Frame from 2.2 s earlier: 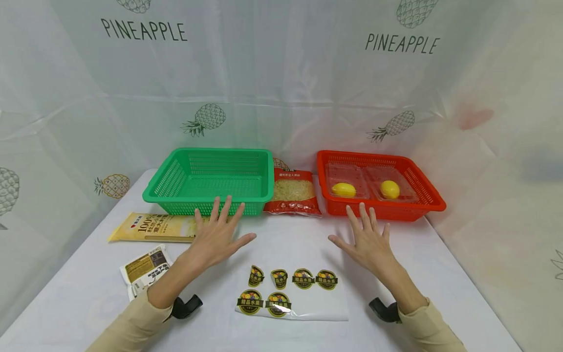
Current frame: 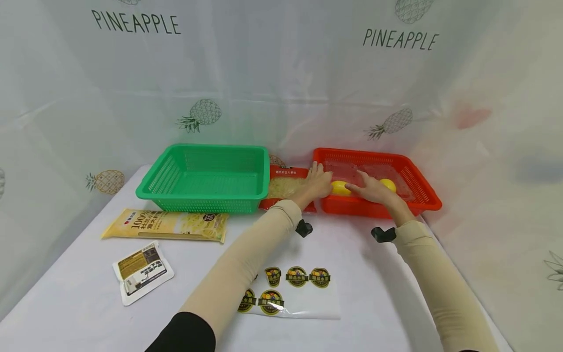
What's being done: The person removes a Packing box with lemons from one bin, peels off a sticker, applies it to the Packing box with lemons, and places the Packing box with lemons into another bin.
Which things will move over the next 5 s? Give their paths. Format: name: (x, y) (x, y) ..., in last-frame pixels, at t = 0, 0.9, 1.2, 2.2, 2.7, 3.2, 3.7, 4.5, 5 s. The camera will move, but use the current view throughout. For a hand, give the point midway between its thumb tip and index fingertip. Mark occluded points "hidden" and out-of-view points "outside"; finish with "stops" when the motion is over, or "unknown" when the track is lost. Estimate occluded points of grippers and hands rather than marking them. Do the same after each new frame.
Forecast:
clear plastic box with lemon: (345, 180) (344, 176) (345, 178) (349, 172) (351, 168) (345, 168) (341, 169) (320, 183) (305, 189)
left hand: (335, 181) (348, 193) (348, 196) (349, 177) (340, 159) (332, 156) (323, 159) (297, 173) (273, 173)
right hand: (354, 178) (355, 179) (360, 182) (365, 173) (368, 165) (364, 161) (363, 157) (350, 168) (337, 178)

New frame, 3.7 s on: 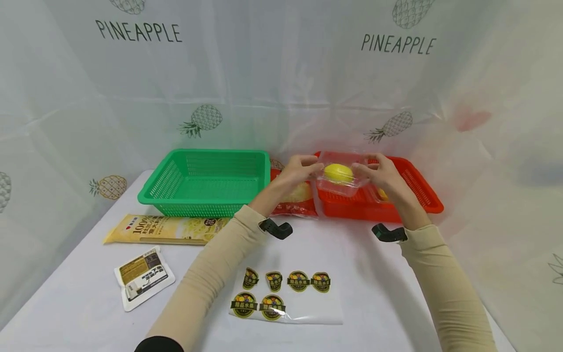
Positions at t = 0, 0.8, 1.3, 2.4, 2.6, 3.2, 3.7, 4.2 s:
clear plastic box with lemon: (341, 172) (320, 187) (305, 192) (295, 216) (297, 221) (293, 233) (290, 238) (291, 237)
left hand: (324, 163) (298, 176) (274, 177) (264, 195) (266, 200) (265, 218) (263, 226) (264, 225)
right hand: (362, 160) (350, 171) (337, 181) (328, 211) (329, 216) (324, 230) stops

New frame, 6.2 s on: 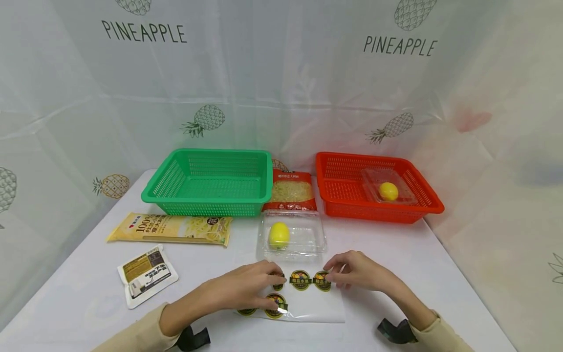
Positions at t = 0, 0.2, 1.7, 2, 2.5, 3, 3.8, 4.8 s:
round black and gold sticker: (322, 281) (322, 281) (327, 279) (329, 276) (323, 261) (311, 246) (299, 233) (295, 225)
left hand: (283, 300) (284, 306) (286, 307) (285, 308) (290, 291) (301, 250) (293, 232) (290, 224)
right hand: (329, 282) (327, 283) (330, 276) (333, 276) (324, 262) (311, 246) (301, 232) (300, 227)

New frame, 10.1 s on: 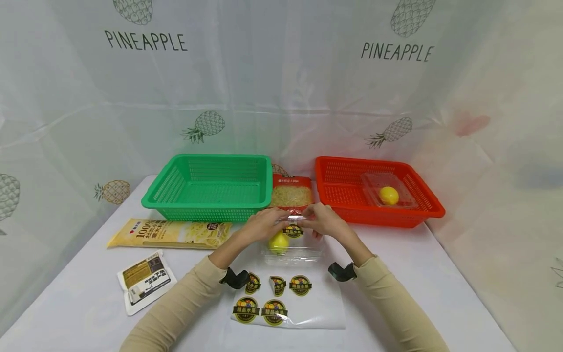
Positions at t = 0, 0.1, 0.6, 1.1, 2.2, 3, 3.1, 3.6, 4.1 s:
left hand: (292, 221) (292, 222) (293, 226) (292, 226) (289, 224) (289, 224) (289, 224) (290, 220) (273, 223)
right hand: (301, 224) (302, 225) (302, 228) (302, 229) (302, 227) (302, 226) (302, 226) (300, 222) (314, 229)

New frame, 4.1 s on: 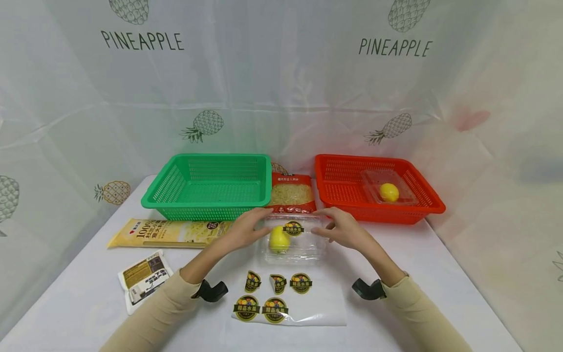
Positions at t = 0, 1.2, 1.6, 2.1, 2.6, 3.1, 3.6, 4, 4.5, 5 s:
clear plastic box with lemon: (292, 239) (291, 240) (291, 241) (292, 236) (292, 229) (288, 217) (279, 203) (267, 196) (254, 187) (242, 181)
round black and gold sticker: (293, 228) (293, 228) (293, 229) (293, 225) (292, 219) (287, 207) (278, 193) (265, 185) (251, 175) (241, 168)
left hand: (273, 222) (261, 225) (261, 225) (259, 221) (255, 214) (250, 205) (240, 193) (232, 190) (222, 182) (214, 177)
right hand: (314, 226) (325, 239) (325, 240) (328, 236) (328, 228) (326, 213) (316, 198) (302, 184) (287, 169) (274, 164)

